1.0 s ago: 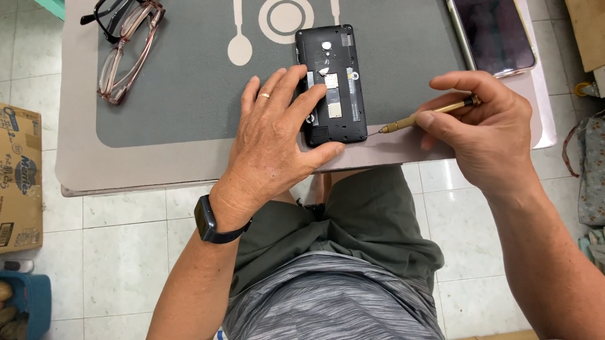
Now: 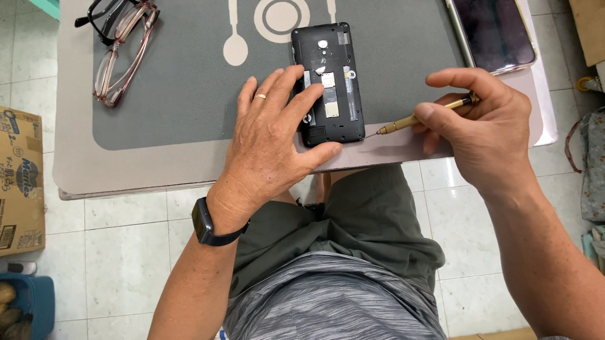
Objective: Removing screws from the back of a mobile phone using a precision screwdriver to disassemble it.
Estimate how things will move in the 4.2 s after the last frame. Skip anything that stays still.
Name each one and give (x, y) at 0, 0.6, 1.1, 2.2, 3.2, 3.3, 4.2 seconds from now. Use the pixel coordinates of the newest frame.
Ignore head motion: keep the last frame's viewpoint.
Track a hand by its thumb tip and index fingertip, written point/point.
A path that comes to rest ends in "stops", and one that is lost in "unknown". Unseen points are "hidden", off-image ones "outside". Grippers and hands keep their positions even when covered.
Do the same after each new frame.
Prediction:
left hand: (336, 148)/(318, 92) (336, 148)/(318, 91) (336, 148)/(318, 91) (336, 148)/(319, 92) (338, 149)/(321, 93) (339, 149)/(321, 92) (342, 156)/(330, 108)
right hand: (417, 108)/(427, 84) (417, 102)/(423, 83) (416, 103)/(424, 83) (418, 100)/(427, 90) (421, 106)/(435, 87) (420, 106)/(435, 87) (420, 116)/(441, 81)

